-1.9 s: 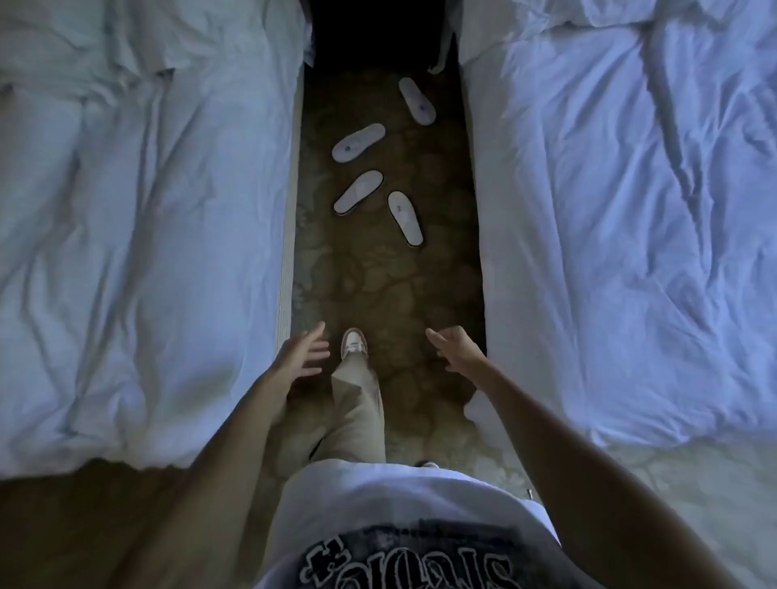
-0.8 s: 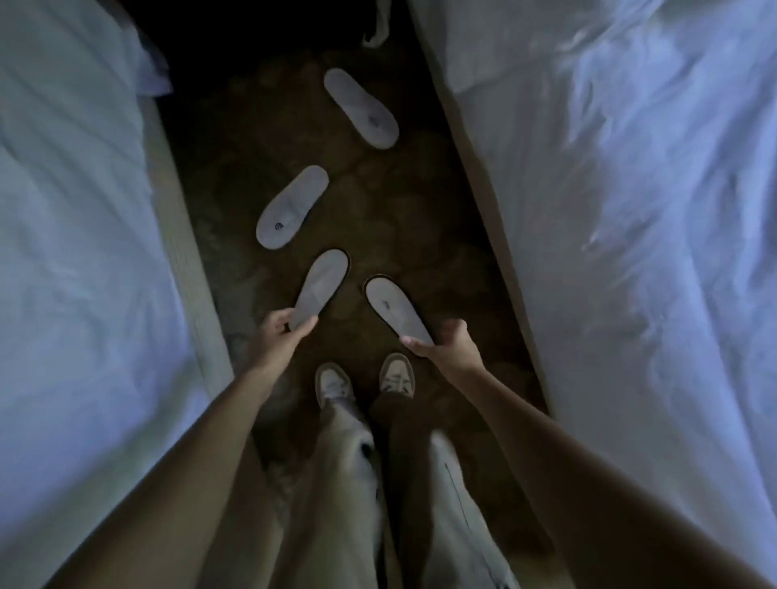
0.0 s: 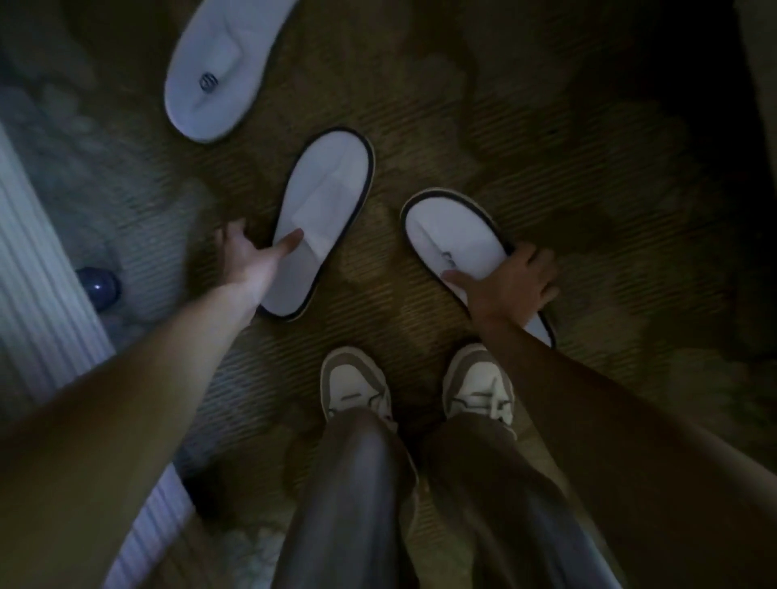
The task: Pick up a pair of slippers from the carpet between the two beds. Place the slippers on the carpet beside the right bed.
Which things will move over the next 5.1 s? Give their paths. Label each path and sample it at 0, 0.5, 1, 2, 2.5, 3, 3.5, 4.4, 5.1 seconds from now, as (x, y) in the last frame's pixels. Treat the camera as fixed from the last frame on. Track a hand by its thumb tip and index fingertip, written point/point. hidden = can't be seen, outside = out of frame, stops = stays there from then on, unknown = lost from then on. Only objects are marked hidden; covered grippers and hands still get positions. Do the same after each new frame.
white slipper with dark trim: (316, 222) (312, 221) (328, 239) hidden hidden hidden hidden outside outside
white slipper with dark trim: (475, 265) (479, 254) (483, 253) hidden hidden hidden hidden outside outside
left hand: (302, 228)/(241, 214) (312, 206)/(262, 201) (361, 236)/(297, 231) unknown
right hand: (440, 272)/(513, 254) (455, 216)/(495, 209) (486, 234)/(502, 222) unknown

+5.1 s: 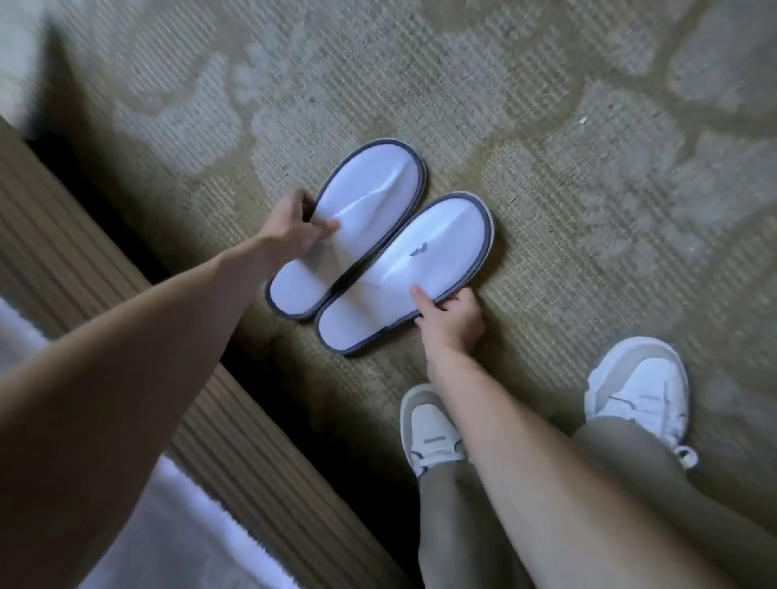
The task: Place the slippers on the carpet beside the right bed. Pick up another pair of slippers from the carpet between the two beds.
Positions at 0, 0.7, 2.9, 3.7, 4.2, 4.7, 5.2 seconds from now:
white slipper with dark trim: (347, 227) (362, 219) stops
left hand: (339, 219)/(319, 209) (368, 261)/(343, 230) unknown
right hand: (408, 287)/(430, 301) (452, 339)/(488, 355) unknown

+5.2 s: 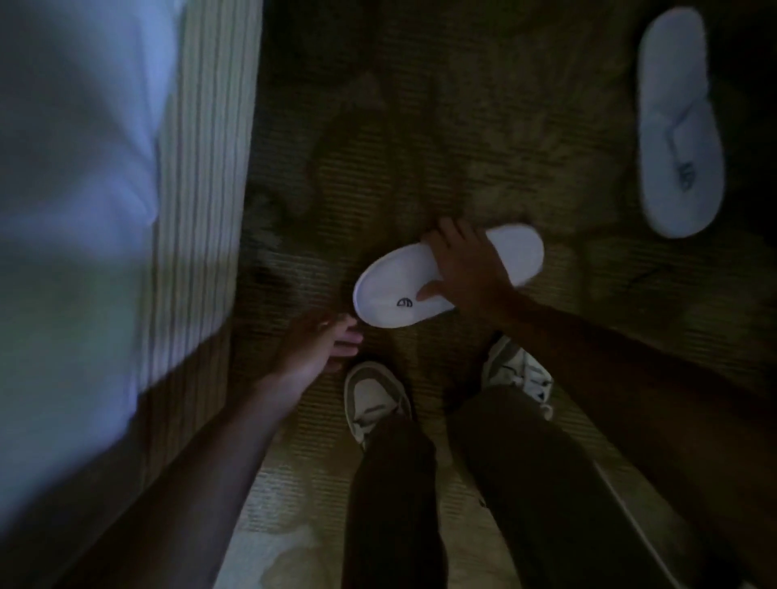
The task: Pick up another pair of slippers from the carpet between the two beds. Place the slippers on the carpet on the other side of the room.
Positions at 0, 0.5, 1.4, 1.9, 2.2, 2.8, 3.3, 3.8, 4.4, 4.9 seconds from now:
all-white slipper with logo: (447, 276) outside (615, 376) (555, 343) (664, 464) hidden hidden hidden hidden hidden
all-white slipper with logo: (680, 123) (680, 123) (680, 123) (656, 144) (666, 231) hidden hidden hidden hidden hidden
left hand: (347, 317)/(361, 324) (510, 87)/(486, 137) outside (644, 178)/(708, 98) (681, 252)/(694, 197) unknown
right hand: (417, 296)/(432, 245) outside/(740, 235) (631, 379)/(572, 370) (558, 352)/(541, 343) (674, 466)/(618, 447) unknown

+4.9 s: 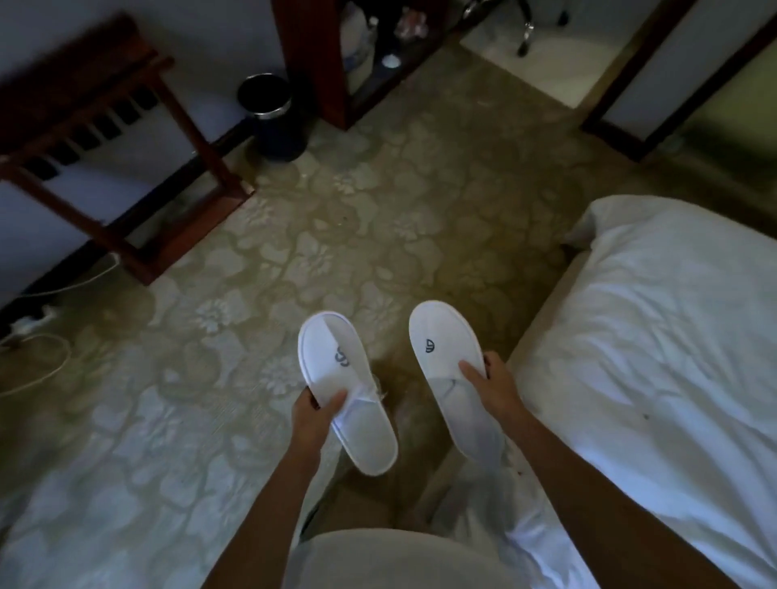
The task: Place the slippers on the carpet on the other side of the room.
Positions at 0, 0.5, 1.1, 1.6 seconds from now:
all-white slipper with logo: (456, 381) (465, 297) (449, 332) (448, 334)
all-white slipper with logo: (347, 392) (413, 338) (433, 352) (431, 356)
left hand: (350, 395)/(337, 387) (415, 326)/(404, 339) (432, 353)/(424, 356) (430, 348)/(415, 368)
right hand: (457, 360)/(470, 360) (466, 284)/(471, 291) (451, 327)/(454, 320) (448, 329)/(453, 321)

